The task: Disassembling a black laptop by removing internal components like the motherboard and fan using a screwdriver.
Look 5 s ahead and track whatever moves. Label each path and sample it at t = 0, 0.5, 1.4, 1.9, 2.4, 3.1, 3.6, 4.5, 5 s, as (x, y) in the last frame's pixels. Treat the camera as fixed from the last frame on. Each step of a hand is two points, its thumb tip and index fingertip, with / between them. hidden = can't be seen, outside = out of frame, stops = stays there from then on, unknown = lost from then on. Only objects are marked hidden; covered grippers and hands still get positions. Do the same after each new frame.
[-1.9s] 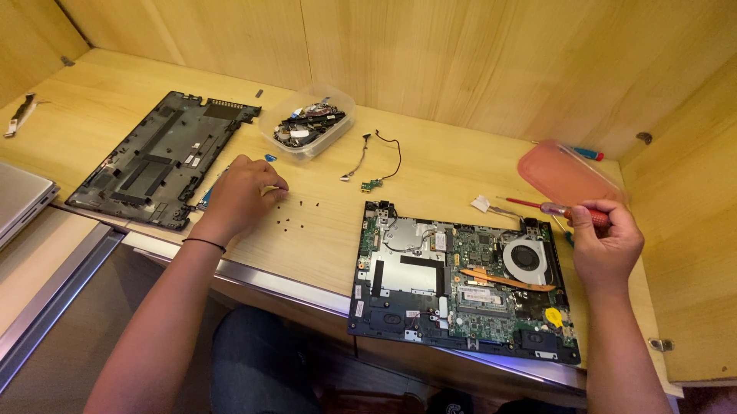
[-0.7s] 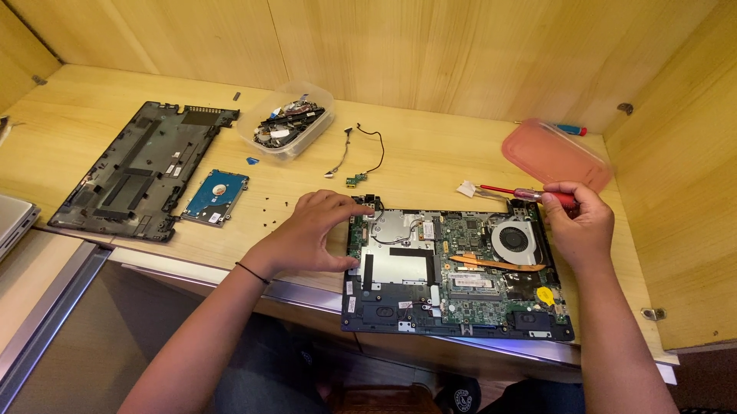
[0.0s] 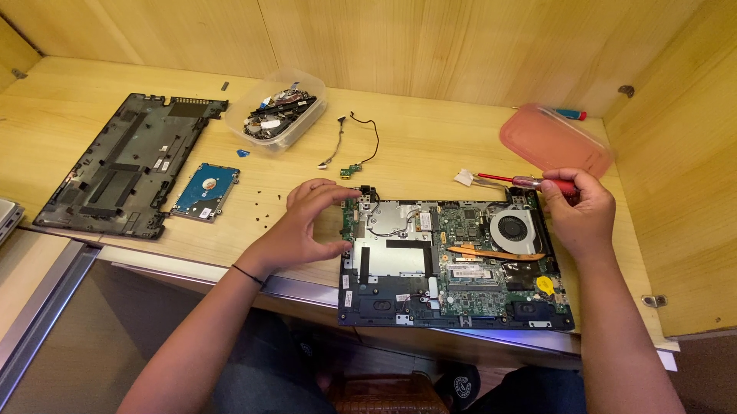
red-handled screwdriver: (531, 183) (529, 184) (560, 173) (575, 175) (570, 189) (566, 189) (467, 184) (432, 188) (435, 177)
narrow green circuit board: (349, 221) (357, 144) (358, 135) stops
left hand: (350, 250)/(359, 197) (371, 164)/(361, 128) (357, 155)/(360, 138) (418, 233)/(409, 219) (415, 233)/(413, 214) (414, 233)/(416, 209) (405, 219)/(407, 205) (412, 195)/(417, 188) (445, 189)/(434, 176)
right hand: (547, 184)/(546, 178) (545, 182)/(544, 176) (587, 170)/(583, 169) (607, 169)/(612, 171) (629, 171)/(593, 173) (599, 167)/(603, 157) (468, 173)/(490, 149) (432, 160)/(445, 172) (444, 176)/(442, 175)

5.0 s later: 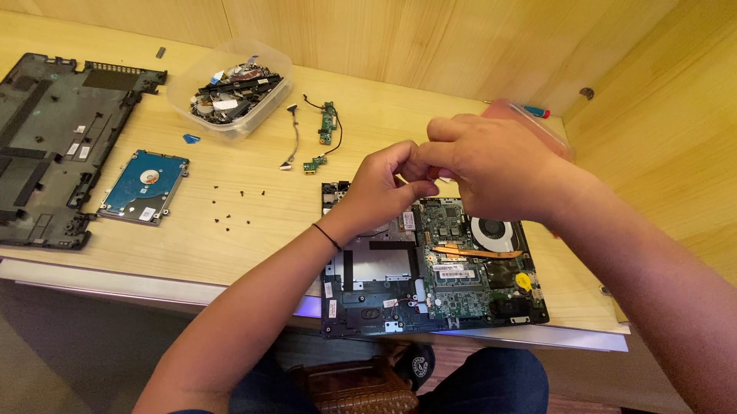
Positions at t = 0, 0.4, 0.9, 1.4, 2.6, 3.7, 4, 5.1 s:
red-handled screwdriver: (430, 175) (417, 179) (426, 178) (433, 174) (423, 173) (415, 172) (383, 129) (390, 166)
left hand: (436, 187)/(425, 173) (429, 174)/(424, 176) (440, 189)/(428, 175) (439, 188)/(424, 176) (425, 180)/(432, 176) (426, 192)/(424, 177) (399, 153)/(398, 133) (362, 173)/(379, 169)
right hand: (443, 176)/(441, 174) (444, 178)/(428, 164) (457, 184)/(434, 176) (432, 140)/(466, 167) (421, 143)/(458, 162) (430, 179)/(423, 168) (520, 175)/(527, 170) (513, 124)/(522, 103)

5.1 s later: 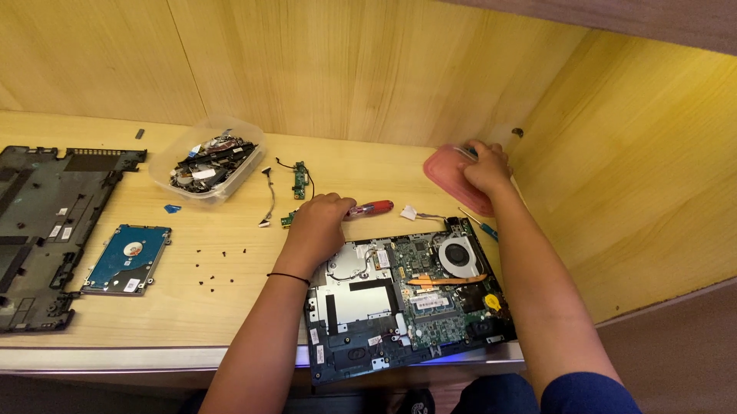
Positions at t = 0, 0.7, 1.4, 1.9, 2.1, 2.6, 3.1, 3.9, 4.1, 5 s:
small teal screwdriver with red cap: (470, 151) (498, 118) (385, 235) (381, 235) (379, 235) (377, 236) (379, 236) (369, 237) (363, 239) (368, 226)
left hand: (334, 222)/(350, 216) (332, 214)/(351, 204) (339, 222)/(346, 212) (334, 221)/(346, 211) (334, 220)/(347, 211) (333, 220)/(347, 212) (334, 220)/(348, 212) (333, 220)/(349, 211) (334, 222)/(348, 213) (394, 238)/(377, 226)
right hand: (463, 164)/(468, 145) (501, 129)/(505, 123) (398, 214)/(395, 220) (398, 217)/(395, 222) (397, 216)/(395, 223) (396, 215)/(395, 223) (397, 215)/(396, 222) (384, 223)/(411, 222) (396, 234)/(403, 231) (390, 207)/(396, 206)

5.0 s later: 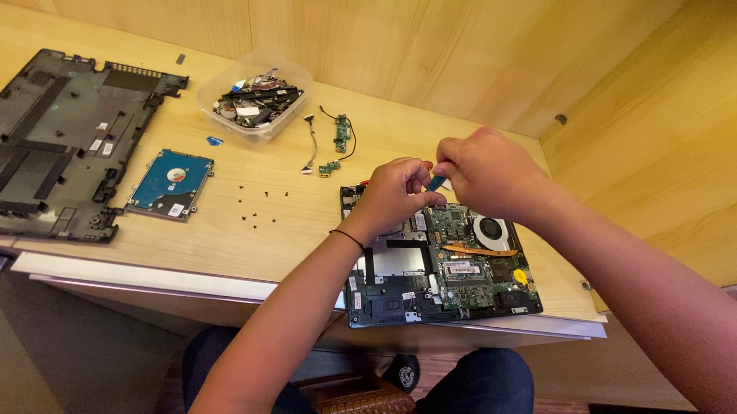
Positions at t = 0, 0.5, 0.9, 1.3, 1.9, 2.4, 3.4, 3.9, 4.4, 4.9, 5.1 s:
small teal screwdriver with red cap: (436, 182) (441, 185) (434, 178) (437, 180) (451, 179) (468, 171) (537, 195) stops
left hand: (443, 201)/(426, 189) (442, 199)/(426, 190) (439, 195)/(429, 183) (432, 187)/(430, 182) (424, 178)/(431, 174) (421, 207)/(426, 202) (366, 162)/(371, 157) (266, 177)/(271, 167) (415, 234)/(417, 214) (427, 231)/(423, 215) (417, 229)/(424, 210)
right hand: (448, 169)/(453, 170) (438, 167)/(450, 168) (435, 172)/(430, 165) (449, 168)/(451, 179) (457, 171)/(464, 174) (482, 160)/(479, 161) (562, 192)/(562, 193) (560, 190)/(561, 193) (559, 193)/(560, 193) (557, 193)/(558, 190) (557, 193)/(556, 187)

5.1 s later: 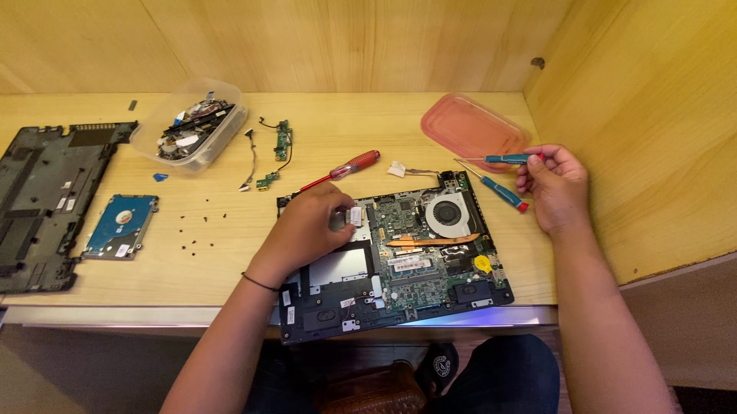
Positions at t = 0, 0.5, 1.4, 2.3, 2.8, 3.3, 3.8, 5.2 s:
small teal screwdriver with red cap: (503, 159) (506, 162) (527, 166) (504, 149) (508, 150) (485, 147) (482, 151) (476, 142)
small wireless card with white label: (354, 215) (353, 215) (292, 165) (317, 162) (320, 162) hidden hidden (325, 156)
left hand: (346, 231)/(352, 209) (349, 230)/(353, 205) (292, 178)/(285, 160) (323, 171)/(320, 158) (316, 169)/(323, 160) (335, 166)/(344, 153) (356, 173)/(367, 163) (476, 154)/(472, 152)
right hand: (529, 157)/(528, 149) (535, 158)/(531, 154) (565, 148)/(551, 147) (505, 145)/(522, 123) (511, 146)/(525, 124) (491, 113)/(495, 134) (499, 141)/(483, 151) (487, 141)/(472, 148)

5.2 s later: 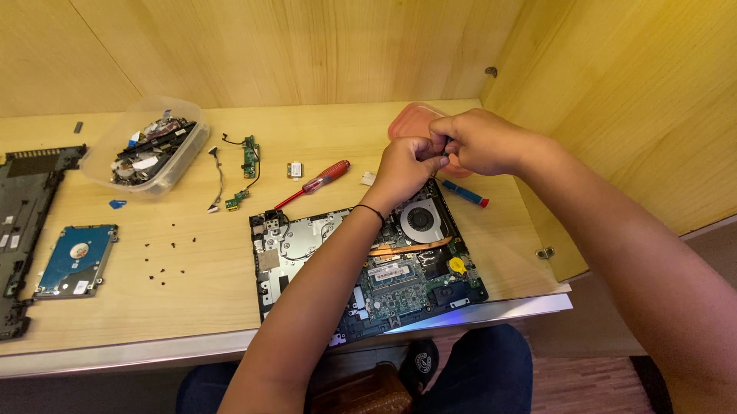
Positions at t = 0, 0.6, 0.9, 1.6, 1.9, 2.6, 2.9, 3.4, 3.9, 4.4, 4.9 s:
small teal screwdriver with red cap: (443, 151) (454, 155) (448, 153) (443, 161) (459, 152) (464, 167) (460, 169) (450, 174) (450, 172) stops
left hand: (443, 161)/(440, 159) (449, 162)/(449, 155) (454, 165)/(439, 163) (453, 171)/(440, 163) (429, 162)/(440, 153) (389, 169)/(391, 169) (399, 157)/(406, 155) (447, 179)/(451, 179) (454, 184)/(441, 175) (451, 179)/(445, 177) (459, 183)/(443, 173)
right hand: (454, 150)/(441, 157) (463, 154)/(456, 156) (454, 148)/(455, 145) (445, 148)/(454, 150) (468, 134)/(464, 142) (472, 148)/(467, 159) (466, 149)/(464, 158) (456, 156)/(470, 168) (459, 183)/(443, 167) (461, 170)/(452, 166) (462, 174)/(471, 150)

